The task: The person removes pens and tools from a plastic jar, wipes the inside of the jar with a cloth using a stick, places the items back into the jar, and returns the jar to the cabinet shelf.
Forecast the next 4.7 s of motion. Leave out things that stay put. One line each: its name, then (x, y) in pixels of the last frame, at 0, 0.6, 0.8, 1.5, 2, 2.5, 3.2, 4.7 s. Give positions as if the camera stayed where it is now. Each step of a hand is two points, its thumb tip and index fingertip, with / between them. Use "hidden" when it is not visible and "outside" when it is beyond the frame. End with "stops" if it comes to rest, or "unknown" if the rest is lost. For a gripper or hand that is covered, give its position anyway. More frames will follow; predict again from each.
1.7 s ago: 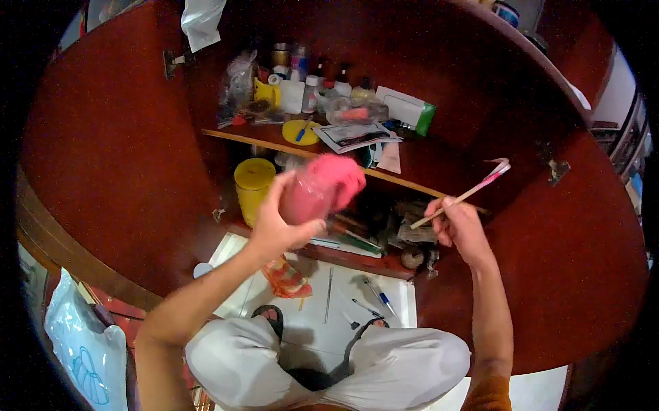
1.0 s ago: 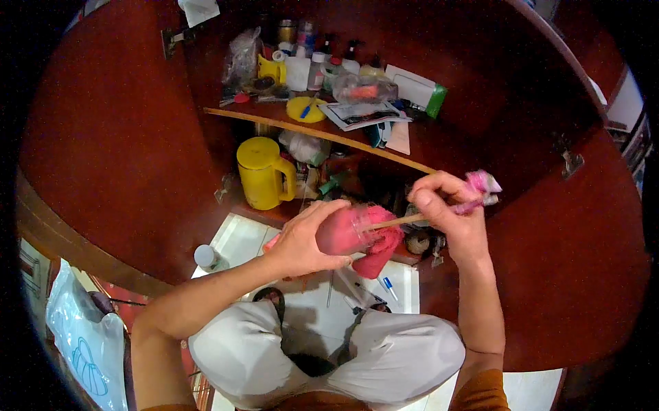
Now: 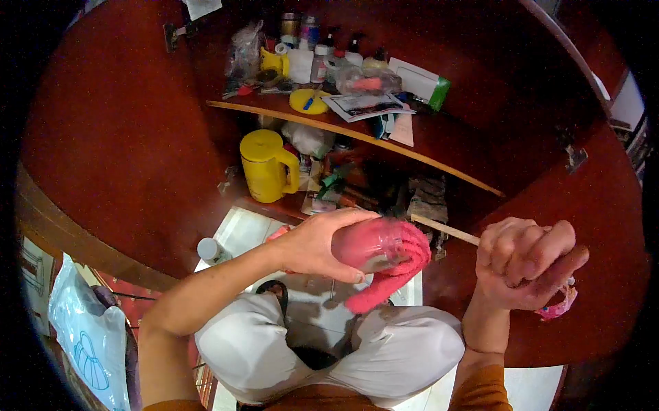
clear plastic jar: (368, 246) (371, 237) (372, 239) (382, 240) (375, 228) (382, 228) (376, 228) (387, 239)
pink cloth: (394, 254) (394, 243) (396, 243) (398, 249) (384, 236) (406, 236) (391, 231) (403, 249)
wooden stick with pink wrapper: (489, 245) (440, 215) (448, 231) (436, 217) (436, 222) (448, 206) (437, 214) (450, 233)
left hand: (357, 281)/(376, 217) (364, 272)/(368, 203) (366, 277)/(375, 206) (372, 276)/(378, 197) (371, 264)/(368, 187) (380, 266)/(378, 185) (370, 259)/(374, 184) (379, 274)/(385, 213)
right hand: (587, 241)/(534, 265) (505, 158)/(477, 176) (521, 166)/(496, 220) (481, 156)/(468, 188) (465, 172)/(434, 220) (498, 155)/(488, 178) (484, 147)/(475, 184) (497, 194)/(463, 244)

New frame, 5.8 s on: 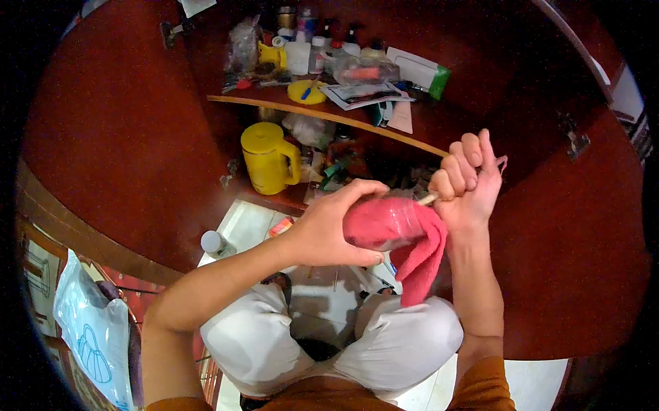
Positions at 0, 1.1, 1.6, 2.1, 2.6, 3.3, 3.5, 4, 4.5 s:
clear plastic jar: (382, 221) (383, 225) (384, 220) (379, 218) (369, 211) (372, 212) (379, 221) (377, 215) (362, 205)
pink cloth: (410, 230) (398, 231) (395, 220) (410, 215) (400, 211) (389, 203) (406, 217) (392, 210) (429, 206)
wooden stick with pink wrapper: (438, 195) (434, 191) (430, 195) (455, 182) (455, 185) (426, 197) (443, 185) (427, 198) (482, 186)
left hand: (377, 257)/(384, 191) (383, 261)/(381, 200) (378, 255)/(379, 190) (379, 254)/(380, 198) (368, 249)/(367, 185) (368, 247)/(369, 181) (380, 259)/(383, 197) (371, 251)/(375, 184) (362, 240)/(360, 179)
right hand: (490, 131)/(479, 161) (491, 133)/(480, 161) (467, 123)/(458, 152) (510, 140)/(504, 157) (500, 135)/(502, 153) (467, 126)/(468, 156) (502, 134)/(496, 161) (469, 125)/(467, 154) (535, 152)/(531, 169)

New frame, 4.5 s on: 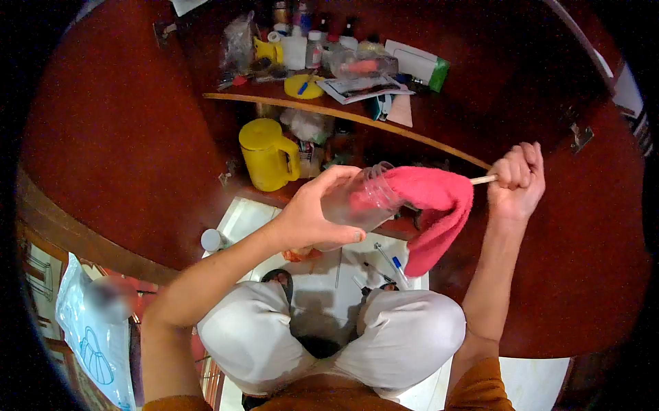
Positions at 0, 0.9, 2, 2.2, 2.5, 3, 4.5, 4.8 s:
clear plastic jar: (360, 200) (375, 227) (365, 232) (362, 216) (359, 217) (360, 216) (335, 180) (318, 198)
pink cloth: (430, 200) (416, 205) (373, 183) (373, 176) (357, 187) (374, 211) (319, 243) (319, 243)
wooden stick with pink wrapper: (484, 180) (450, 195) (388, 211) (432, 207) (475, 196) (400, 202) (339, 170) (326, 173)
left hand: (361, 237)/(359, 174) (359, 261)/(382, 202) (346, 257)/(372, 197) (354, 245)/(369, 184) (349, 245)/(361, 195) (355, 250)/(366, 191) (341, 208)/(333, 160) (326, 213)/(317, 180)
right hand: (538, 145)/(535, 162) (496, 167)/(491, 180) (398, 214)/(394, 211) (457, 187)/(454, 181) (527, 184)/(527, 178) (416, 217)/(405, 167) (349, 255)/(344, 240) (342, 271)/(339, 260)

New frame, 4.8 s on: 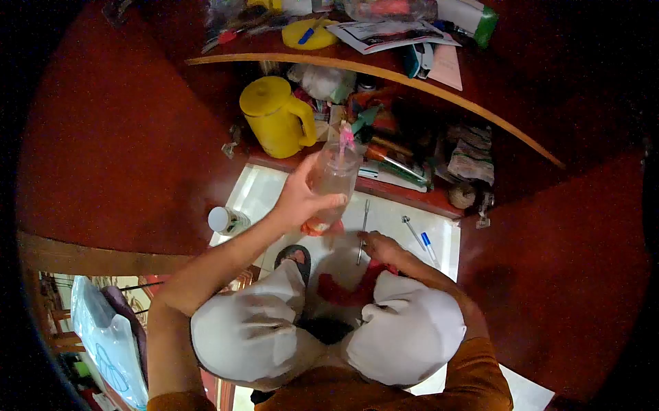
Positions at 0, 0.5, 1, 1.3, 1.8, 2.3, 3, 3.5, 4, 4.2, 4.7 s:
clear plastic jar: (335, 180) (328, 191) (334, 203) (342, 215) (340, 211) (312, 178) (336, 190) (379, 203) (378, 203) (377, 204) (373, 206)
wooden stick with pink wrapper: (344, 147) (332, 163) (339, 175) (356, 198) (330, 177) (290, 152) (319, 171) (378, 172) (374, 171) stops
long silver metal rod: (362, 232) (367, 227) (425, 186) (449, 181) (357, 184) (299, 137) (333, 159) (404, 182) (402, 181) (402, 180) (397, 182)
yellow pencil: hidden hidden hidden hidden hidden hidden (407, 202) (383, 190) (379, 192) stops
black pen and round-headed metal tool: (412, 230) (412, 230) (412, 230) (412, 230) (412, 230) (412, 230) (412, 230) (412, 230) (412, 230) (409, 234) (423, 219)
left hand: (344, 201)/(333, 155) (336, 213)/(328, 172) (337, 228)/(338, 182) (339, 242)/(344, 191) (343, 241)/(346, 185) (322, 201)/(312, 163) (341, 221)/(337, 177) (376, 235)/(374, 177) (376, 232)/(376, 183) (374, 231)/(375, 183) (369, 235)/(373, 186)
right hand: (365, 249)/(362, 236) (364, 244)/(367, 237) (420, 192)/(412, 191) (443, 184)/(436, 180) (362, 204)/(359, 179) (336, 211)/(333, 210) (403, 208)/(408, 200) (431, 195)/(433, 178) (408, 237)/(411, 229) (411, 237)/(412, 227) (419, 219)/(420, 215)

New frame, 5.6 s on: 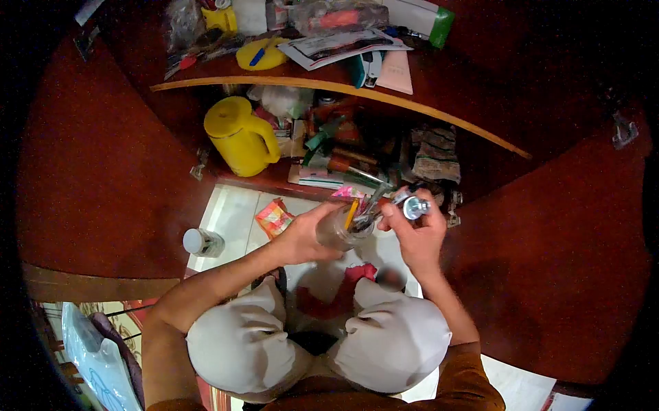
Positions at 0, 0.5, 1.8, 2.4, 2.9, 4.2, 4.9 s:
clear plastic jar: (345, 227) (342, 230) (339, 221) (342, 220) (356, 210) (348, 217) (344, 217)
wooden stick with pink wrapper: (346, 196) (341, 202) (339, 196) (355, 184) (363, 161) (370, 182) (372, 173)
long silver metal rod: (372, 202) (362, 204) (360, 196) (373, 179) (380, 161) (397, 166) (403, 169)
yellow pencil: (351, 215) (347, 218) (345, 211) (349, 212) (353, 197) (369, 199) (366, 189)
black pen and round-headed metal tool: (396, 210) (369, 225) (333, 230) (322, 231) (306, 231) (306, 281) hidden
clear tube with blue cap: (403, 246) (403, 246) (363, 214) (365, 211) (377, 178) (379, 202) (371, 218)
left hand: (338, 256)/(344, 206) (341, 258)/(343, 204) (338, 254)/(339, 197) (342, 255)/(344, 198) (343, 250)/(341, 184) stops
right hand: (384, 210)/(394, 203) (404, 209)/(403, 194) (355, 230)/(366, 208) (369, 224)/(368, 204) (391, 211)/(395, 178) (408, 203)/(405, 179) (403, 204)/(396, 177)

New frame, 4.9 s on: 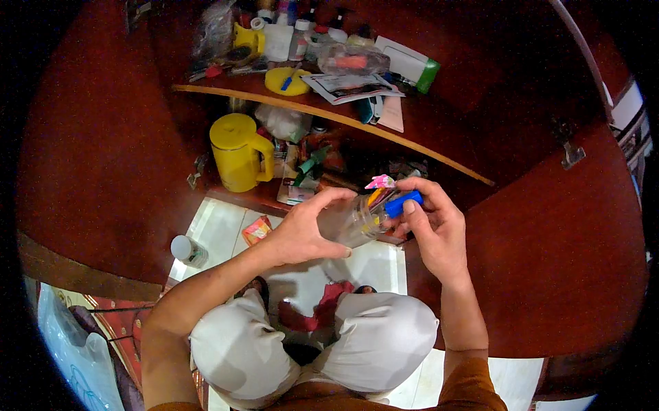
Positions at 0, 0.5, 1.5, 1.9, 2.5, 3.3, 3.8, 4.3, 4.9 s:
clear plastic jar: (353, 220) (354, 221) (350, 222) (346, 224) (348, 229) (342, 239) (344, 252) (341, 243) (343, 237)
wooden stick with pink wrapper: (377, 187) (383, 185) (384, 178) (382, 184) (390, 192) (354, 195) (320, 216) (321, 194) (333, 189)
long silver metal rod: (400, 185) (403, 187) (404, 187) (402, 190) (413, 202) (373, 212) (342, 200) (340, 182) (347, 179)
yellow pencil: (372, 199) (374, 199) (374, 200) (374, 201) (376, 213) (350, 224) (336, 242) (334, 227) (338, 221)
black pen and round-headed metal tool: hidden hidden hidden hidden hidden (362, 236) (350, 245) (348, 229) (354, 220)
clear tube with blue cap: (387, 212) (383, 217) (371, 220) (367, 226) (375, 234) (441, 203) (409, 208) (401, 203) (396, 203)
left hand: (348, 255)/(349, 196) (346, 252)/(349, 195) (345, 253)/(346, 198) (343, 253)/(345, 198) (342, 257)/(349, 203) (335, 266)/(342, 213) (334, 284)/(355, 222) (338, 282)/(351, 212) (342, 269)/(348, 196)
right hand: (406, 205)/(400, 188) (399, 207)/(397, 195) (381, 224)/(383, 207) (378, 228)/(375, 211) (381, 244)/(384, 221) (468, 192)/(478, 180) (413, 203)/(426, 189) (420, 205)/(416, 184) (408, 206)/(411, 189)

